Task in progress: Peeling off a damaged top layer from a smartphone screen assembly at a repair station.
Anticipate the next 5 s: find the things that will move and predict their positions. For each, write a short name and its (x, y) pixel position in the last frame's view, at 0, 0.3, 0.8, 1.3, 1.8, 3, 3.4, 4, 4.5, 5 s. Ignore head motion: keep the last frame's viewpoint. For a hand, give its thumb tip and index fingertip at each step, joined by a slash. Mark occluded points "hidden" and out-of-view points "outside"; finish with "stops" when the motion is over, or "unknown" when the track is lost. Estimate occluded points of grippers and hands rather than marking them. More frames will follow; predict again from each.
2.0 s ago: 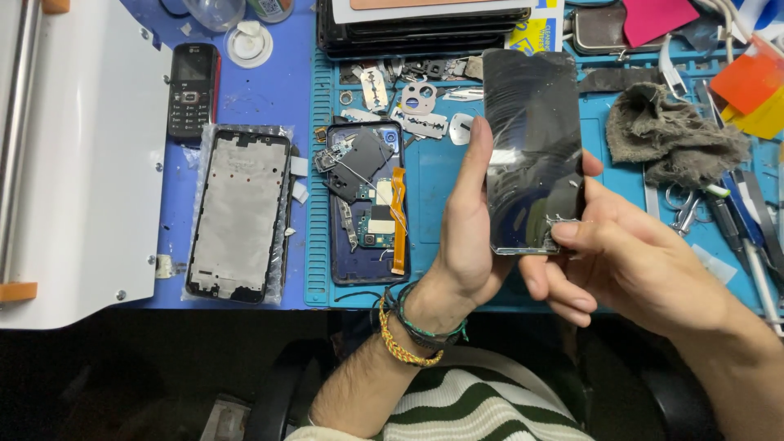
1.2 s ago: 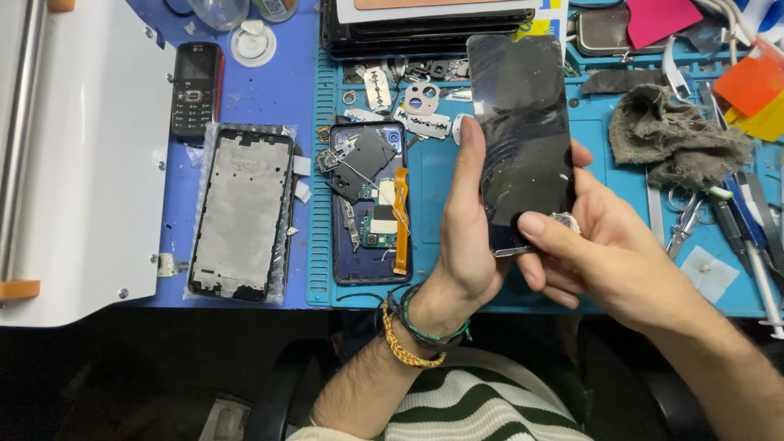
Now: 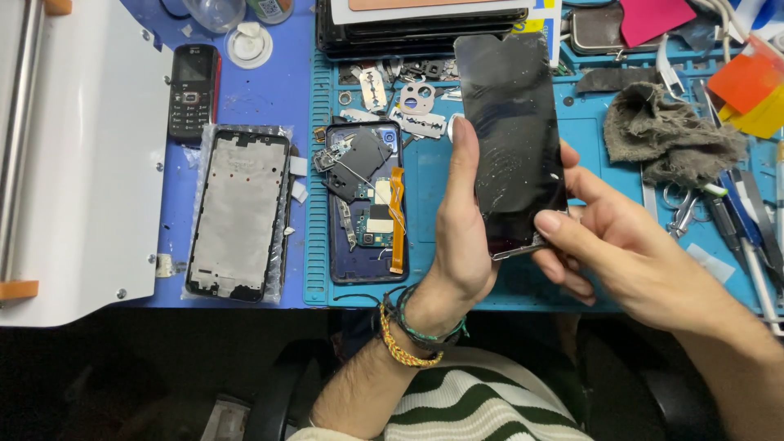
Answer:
black smartphone screen assembly: (513, 145) (517, 146) (514, 142) (517, 144) (527, 136) (528, 136) (527, 132) (529, 143) stops
left hand: (451, 127)/(561, 150) (457, 126)/(567, 156) (453, 126)/(559, 150) (456, 122)/(559, 147) (468, 123)/(575, 142) (470, 121)/(572, 135) (469, 123)/(575, 161) (470, 119)/(582, 169) (475, 121)/(581, 164) (471, 119)/(582, 162)
right hand: (547, 222)/(522, 197) (566, 210)/(531, 162) (538, 230)/(522, 148) (531, 241)/(512, 164) (535, 228)/(509, 186) (527, 235)/(504, 191) (520, 236)/(499, 194) (558, 243)/(517, 205) (554, 243)/(533, 223) (568, 248)/(522, 211)

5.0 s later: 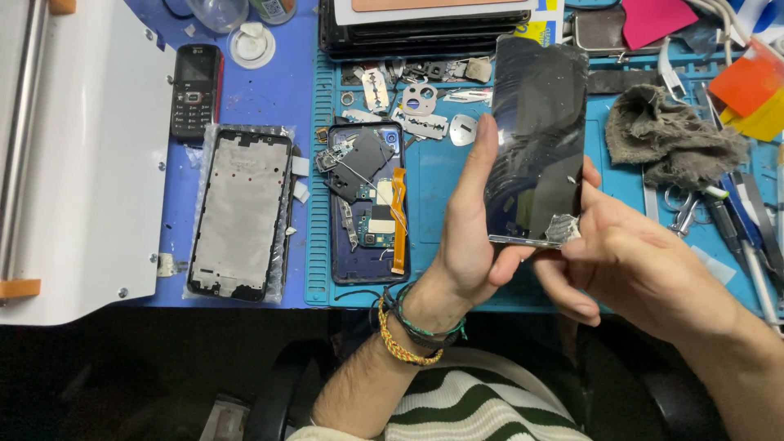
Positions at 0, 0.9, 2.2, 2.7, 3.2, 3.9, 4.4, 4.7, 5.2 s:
black smartphone screen assembly: (537, 142) (534, 153) (513, 146) stops
left hand: (476, 118)/(587, 161) (469, 119)/(591, 179) (457, 133)/(566, 169) (458, 133)/(572, 171) (459, 134)/(571, 171) (453, 135)/(569, 172) (449, 133)/(572, 168) (459, 134)/(573, 170) (454, 137)/(569, 168)
right hand: (572, 247)/(526, 210) (564, 239)/(522, 206) (568, 218)/(547, 230) (573, 214)/(548, 221) (578, 215)/(548, 216) (555, 221)/(540, 225) (566, 221)/(536, 215) (559, 226)/(547, 221) (557, 222)/(545, 222)

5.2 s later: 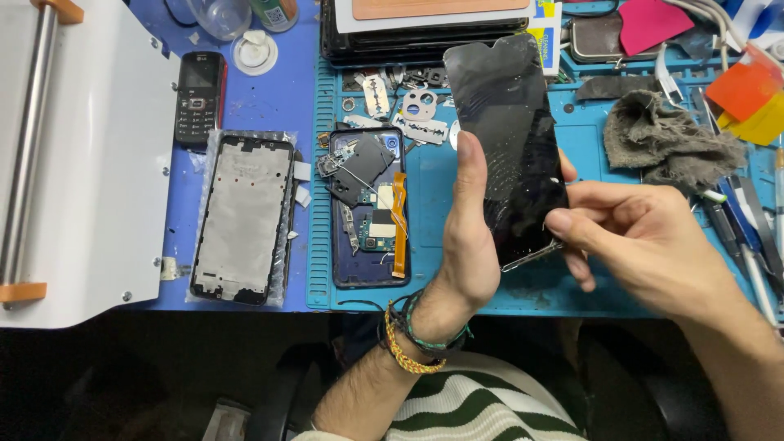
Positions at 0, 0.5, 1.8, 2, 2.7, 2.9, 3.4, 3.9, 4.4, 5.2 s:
black smartphone screen assembly: (508, 149) (510, 151) (496, 149) (494, 150) (494, 145) (497, 146) (482, 148) stops
crumpled scrap of clear film: hidden (562, 242) (560, 229) (560, 232) (568, 227) (564, 229) (553, 227) (552, 229) (547, 223) (552, 229)
left hand: (455, 139)/(569, 169) (451, 135)/(573, 171) (437, 139)/(562, 164) (432, 141)/(563, 163) (437, 140)/(561, 152) (441, 143)/(569, 158) (429, 152)/(547, 157) (427, 149)/(550, 155) (419, 155)/(538, 143) (421, 157)/(543, 147)
right hand: (558, 223)/(546, 224) (565, 222)/(540, 213) (569, 192)/(544, 220) (575, 210)/(545, 220) (593, 217)/(553, 199) (566, 198)/(551, 215) (566, 202)/(549, 230) (562, 203)/(546, 229) (558, 197)/(538, 217) (589, 200)/(539, 232)

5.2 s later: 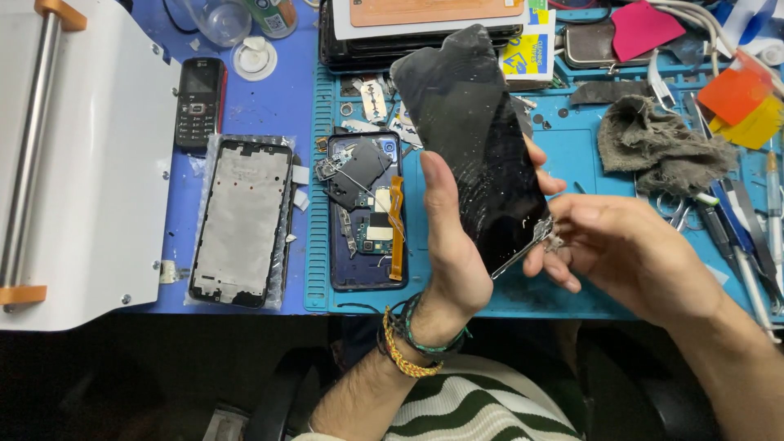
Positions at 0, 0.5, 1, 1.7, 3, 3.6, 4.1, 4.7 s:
black smartphone screen assembly: (473, 149) (479, 152) (489, 154) (505, 158) (502, 157) (496, 158) (492, 157) (487, 155)
left hand: (417, 162)/(536, 152) (425, 157)/(542, 157) (433, 145)/(551, 164) (444, 138)/(563, 171) (441, 134)/(555, 170) (434, 131)/(548, 165) (430, 132)/(548, 161) (425, 136)/(543, 162)
right hand: (582, 203)/(534, 234) (575, 203)/(534, 212) (544, 234)/(536, 245) (551, 238)/(544, 266) (538, 241)/(539, 264) (547, 237)/(542, 260) (545, 240)/(530, 251) (559, 233)/(530, 258)

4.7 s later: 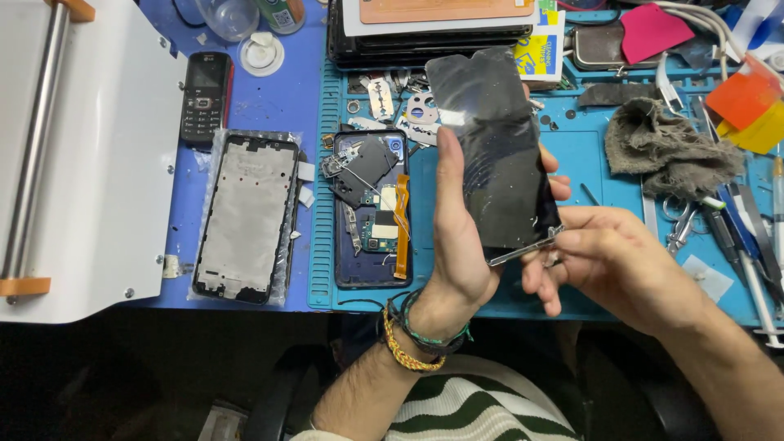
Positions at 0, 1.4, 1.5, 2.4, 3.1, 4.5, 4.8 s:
crumpled scrap of clear film: (554, 239) (555, 242) (557, 241) (560, 250) hidden hidden (566, 249)
left hand: (432, 135)/(550, 162) (429, 134)/(549, 162) (435, 137)/(554, 165) (438, 131)/(554, 165) (436, 137)/(551, 169) (439, 136)/(551, 169) (439, 136)/(542, 147)
right hand: (564, 234)/(534, 258) (581, 233)/(541, 241) (574, 214)/(529, 222) (567, 241)/(540, 247) (548, 232)/(538, 243) (544, 234)/(536, 245) (588, 213)/(545, 236)

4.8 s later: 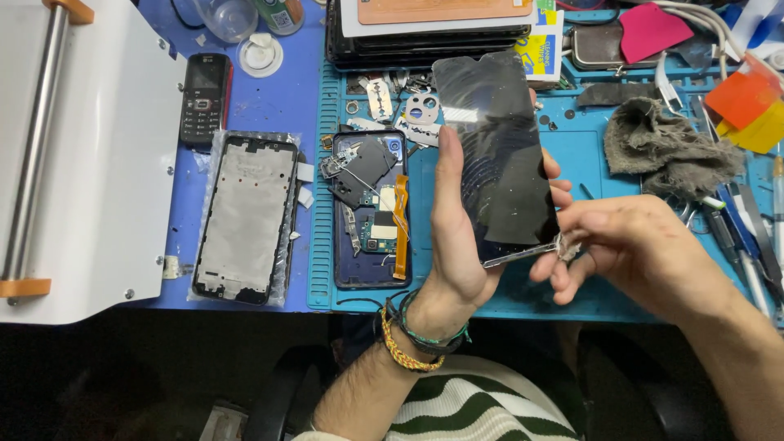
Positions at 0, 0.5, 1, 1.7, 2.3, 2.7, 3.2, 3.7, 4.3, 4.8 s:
black smartphone screen assembly: (496, 157) (499, 159) (498, 158) (493, 158) (491, 160) (478, 155) (475, 154) (473, 155) (477, 157) (480, 153)
left hand: (438, 133)/(541, 144) (439, 134)/(550, 165) (439, 130)/(549, 163) (433, 132)/(545, 166) (431, 137)/(540, 160) (418, 138)/(510, 101) (414, 142)/(524, 151) (410, 145)/(524, 156) (412, 144)/(526, 152) (416, 139)/(533, 142)
right hand: (588, 211)/(545, 235) (570, 234)/(538, 242) (572, 233)/(542, 246) (552, 229)/(541, 256) (561, 229)/(542, 252) (548, 208)/(539, 243) (605, 201)/(544, 225) (580, 233)/(543, 216) (578, 228)/(546, 242) (583, 214)/(545, 218)

